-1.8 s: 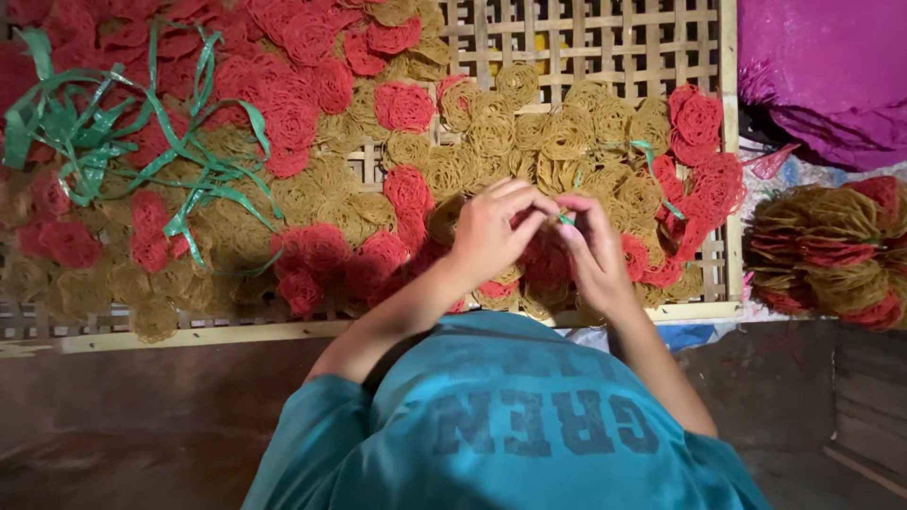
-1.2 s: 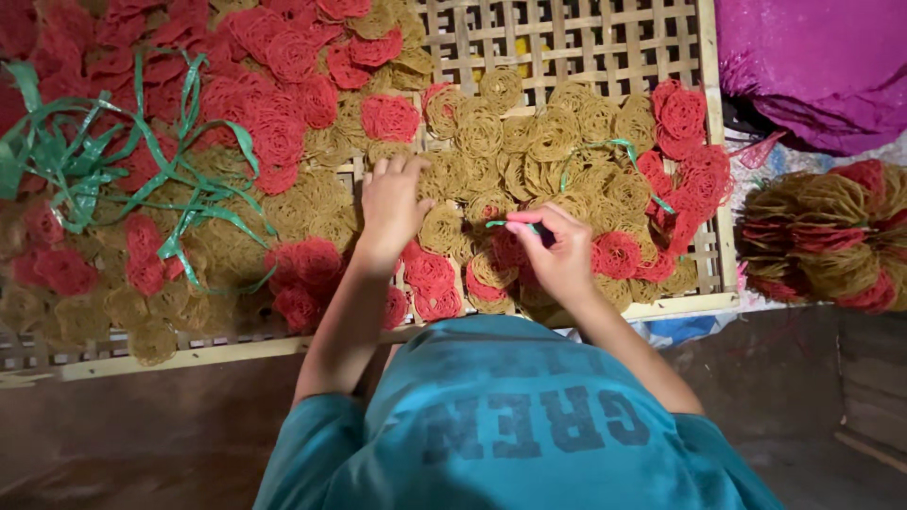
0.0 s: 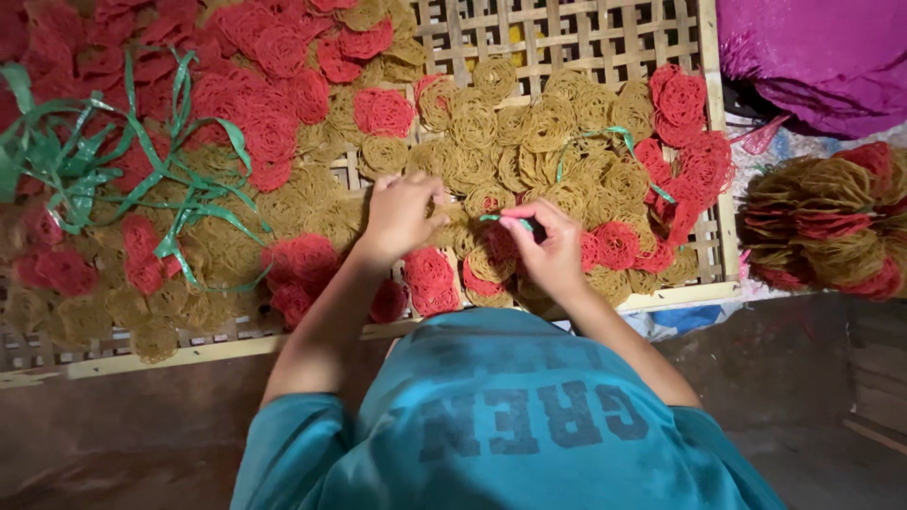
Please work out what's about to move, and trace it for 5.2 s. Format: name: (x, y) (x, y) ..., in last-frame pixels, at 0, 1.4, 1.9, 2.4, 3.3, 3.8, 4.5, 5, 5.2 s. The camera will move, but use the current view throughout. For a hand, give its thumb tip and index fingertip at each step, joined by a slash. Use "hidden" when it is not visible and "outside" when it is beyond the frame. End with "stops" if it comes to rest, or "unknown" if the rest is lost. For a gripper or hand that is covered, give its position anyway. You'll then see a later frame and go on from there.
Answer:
green plastic string with threaded crackers: (507, 234) (546, 206) (533, 220) (516, 224) (578, 207) (552, 209) (547, 199) (548, 202) (548, 207)
tan lacy cracker: (442, 213) (539, 209) hidden hidden hidden hidden hidden hidden hidden
tan lacy cracker: hidden hidden (463, 189) (487, 194) (580, 204) (556, 204) hidden hidden hidden
tan lacy cracker: hidden (486, 263) (486, 263) (486, 263) (479, 256) (475, 253) (503, 200) (526, 213) (549, 208)
left hand: (442, 220)/(435, 201) (530, 193)/(533, 178) (480, 222)/(486, 178) (468, 191)/(471, 175) (558, 203)/(567, 191) (475, 250)/(479, 235) (493, 210)/(487, 196) (514, 204)/(523, 195) (526, 197)/(534, 190)
right hand: (506, 217)/(509, 212) (554, 202)/(546, 199) (535, 207)/(532, 198) (510, 214)/(517, 207) (579, 220)/(584, 192) (549, 216)/(548, 206) (505, 220)/(513, 216) (547, 213)/(552, 195) (578, 211)/(576, 200)

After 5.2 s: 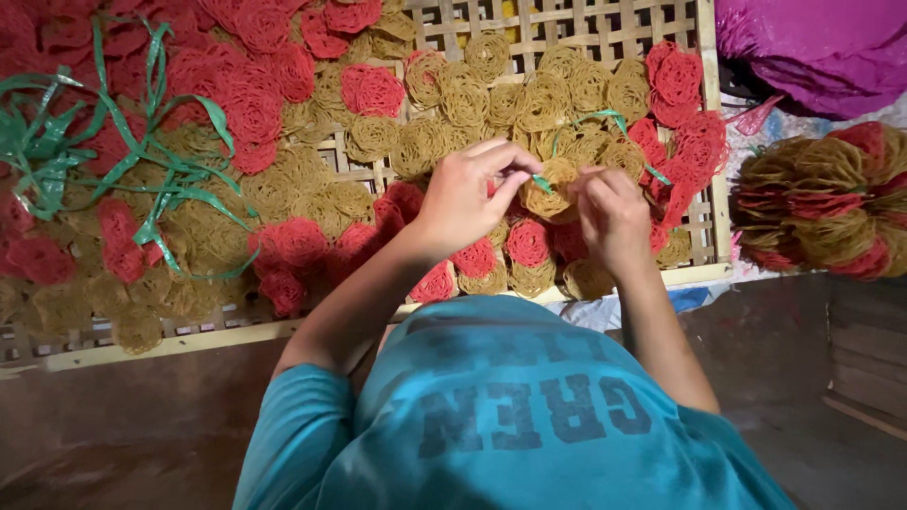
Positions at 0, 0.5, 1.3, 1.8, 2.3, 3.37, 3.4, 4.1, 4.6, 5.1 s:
tan lacy cracker: (489, 229) (487, 226) (483, 193) (485, 199) (490, 200) (503, 194) (502, 195) (503, 190) (506, 197) (529, 203)
left hand: (527, 178)/(535, 171) (498, 231)/(486, 203) (466, 181)/(485, 163) (476, 182)/(495, 168) (484, 182)/(498, 164) (492, 207)/(501, 175) (493, 208)/(500, 175) (488, 213)/(496, 182) (497, 198)/(489, 185) (535, 164)/(535, 135)
right hand: (579, 194)/(577, 182) (569, 188)/(562, 183) (503, 208)/(507, 197) (504, 220)/(498, 202) (503, 220)/(503, 207) (507, 206)/(518, 177) (507, 207)/(518, 179) (506, 209)/(509, 202) (525, 210)/(526, 198) (556, 185)/(548, 173)

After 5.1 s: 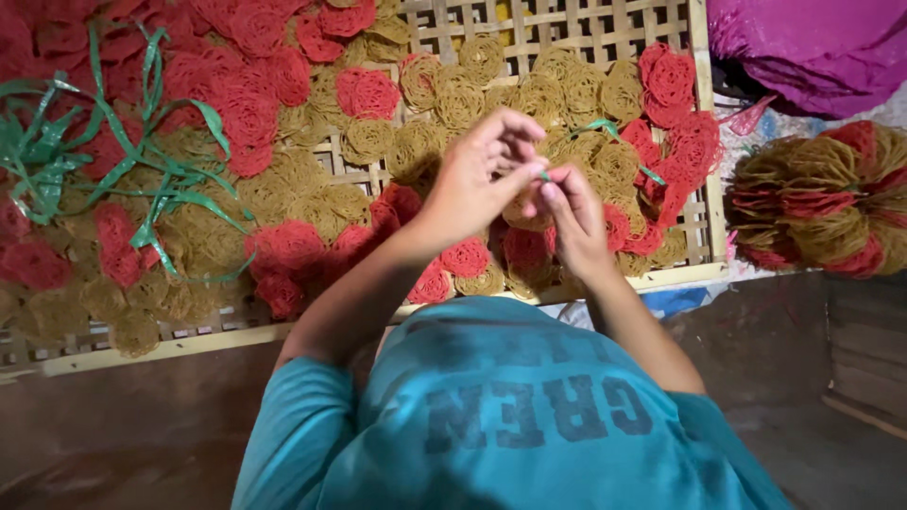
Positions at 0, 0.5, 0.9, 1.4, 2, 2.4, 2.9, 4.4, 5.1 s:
green plastic string with threaded crackers: (536, 198) (547, 202) (537, 207) (503, 207) (487, 231) (488, 241) (510, 210) (497, 229) (502, 212)
red lacy cracker: (397, 208) (397, 208) (397, 208) (397, 208) (397, 208) (397, 208) (397, 208) (438, 211) (443, 217)
left hand: (534, 169)/(534, 140) (544, 233)/(541, 177) (526, 206)/(536, 188) (507, 225)/(501, 179) (461, 220)/(476, 193) (480, 227)/(464, 179) (397, 225)/(376, 193) (420, 219)/(422, 210) (425, 225)/(424, 213)
right hand: (555, 189)/(548, 177) (572, 172)/(558, 176) (549, 174)/(539, 166) (511, 225)/(518, 180) (501, 234)/(496, 209) (481, 236)/(481, 225) (546, 196)/(541, 190) (463, 231)/(466, 225) (453, 240)/(448, 227)

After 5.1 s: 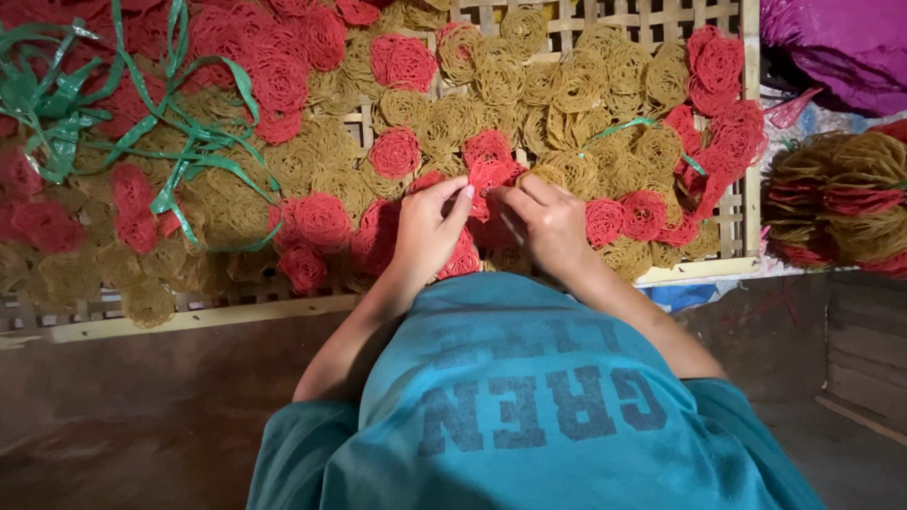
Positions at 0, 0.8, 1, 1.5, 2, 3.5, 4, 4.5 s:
green plastic string with threaded crackers: (556, 180) (559, 179) (560, 177) (559, 187) (555, 199) (529, 195) (522, 203) (526, 207)
red lacy cracker: (489, 184) (493, 192) (495, 189) (506, 203) (515, 212) (527, 198) hidden hidden
red lacy cracker: (488, 150) (488, 150) (488, 150) (488, 150) (488, 150) (485, 144) (490, 163) (500, 168)
left hand: (470, 192)/(467, 180) (481, 189)/(480, 184) (480, 191)/(482, 184) (493, 201)/(496, 194) (500, 209)/(505, 198) (481, 147)/(484, 124) (475, 160)/(488, 135) (488, 172)/(497, 145)
right hand: (500, 207)/(498, 194) (502, 200)/(503, 188) (505, 200)/(505, 187) (516, 202)/(512, 185) (536, 211)/(535, 203) (538, 180)/(529, 167) (523, 183)/(522, 171) (524, 178)/(529, 169)

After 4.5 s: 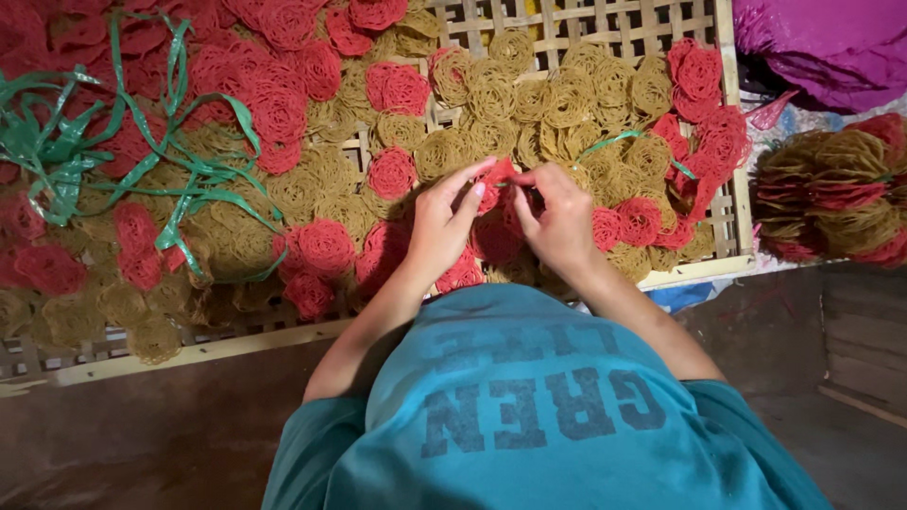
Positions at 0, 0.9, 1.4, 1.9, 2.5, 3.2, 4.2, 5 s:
green plastic string with threaded crackers: (519, 218) (522, 219) (523, 220) (525, 201) (533, 202) (523, 210) (540, 212) (511, 217)
red lacy cracker: (492, 181) (504, 196) (512, 206) (522, 208) hidden hidden hidden hidden
tan lacy cracker: hidden (487, 99) (487, 99) (487, 99) (490, 137) (496, 180) (539, 212) hidden
tan lacy cracker: hidden hidden hidden hidden hidden (478, 125) (483, 126) (507, 165)
left hand: (480, 186)/(488, 160) (492, 201)/(504, 185) (502, 197)/(497, 190) (514, 159)/(512, 137) (467, 133)/(473, 116) (483, 183)/(496, 166) (486, 145)/(486, 117) (483, 178)/(493, 165)
right hand: (516, 190)/(520, 181) (517, 198)/(524, 171) (535, 210)/(534, 198) (550, 176)/(545, 169) (540, 176)/(540, 170) (506, 184)/(521, 178) (575, 180)/(562, 176) (505, 178)/(518, 174)

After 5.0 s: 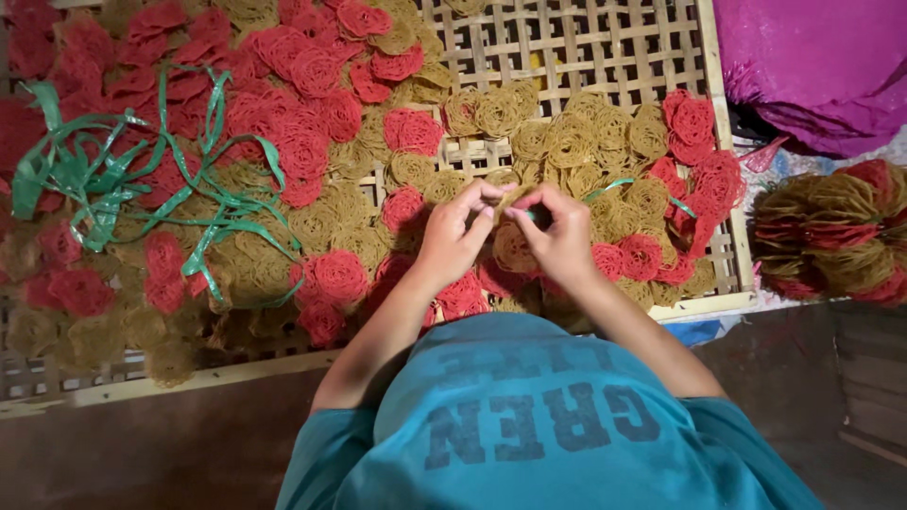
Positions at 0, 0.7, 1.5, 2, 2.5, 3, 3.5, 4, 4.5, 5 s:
tan lacy cracker: (513, 197) (515, 243) hidden hidden hidden hidden hidden hidden hidden hidden
tan lacy cracker: hidden hidden (492, 193) (501, 210) (510, 238) hidden hidden hidden hidden hidden
tan lacy cracker: (411, 169) (411, 169) (411, 169) (411, 169) (411, 169) (404, 165) (461, 191) (479, 200) (493, 203) (505, 216)
left hand: (490, 209)/(500, 197) (510, 210)/(520, 203) (479, 192)/(494, 184) (490, 210)/(506, 191) (489, 218)/(495, 211) (423, 162)/(401, 143) (440, 181)/(449, 153) (463, 195)/(476, 165) (472, 213)/(492, 183) (484, 202)/(491, 199)
right hand: (511, 209)/(523, 206) (552, 240)/(539, 221) (540, 212)/(540, 207) (514, 209)/(524, 199) (530, 240)/(521, 223) (574, 207)/(566, 207) (504, 218)/(504, 211) (503, 216)/(504, 209) (499, 225)/(500, 214) (519, 236)/(513, 219)

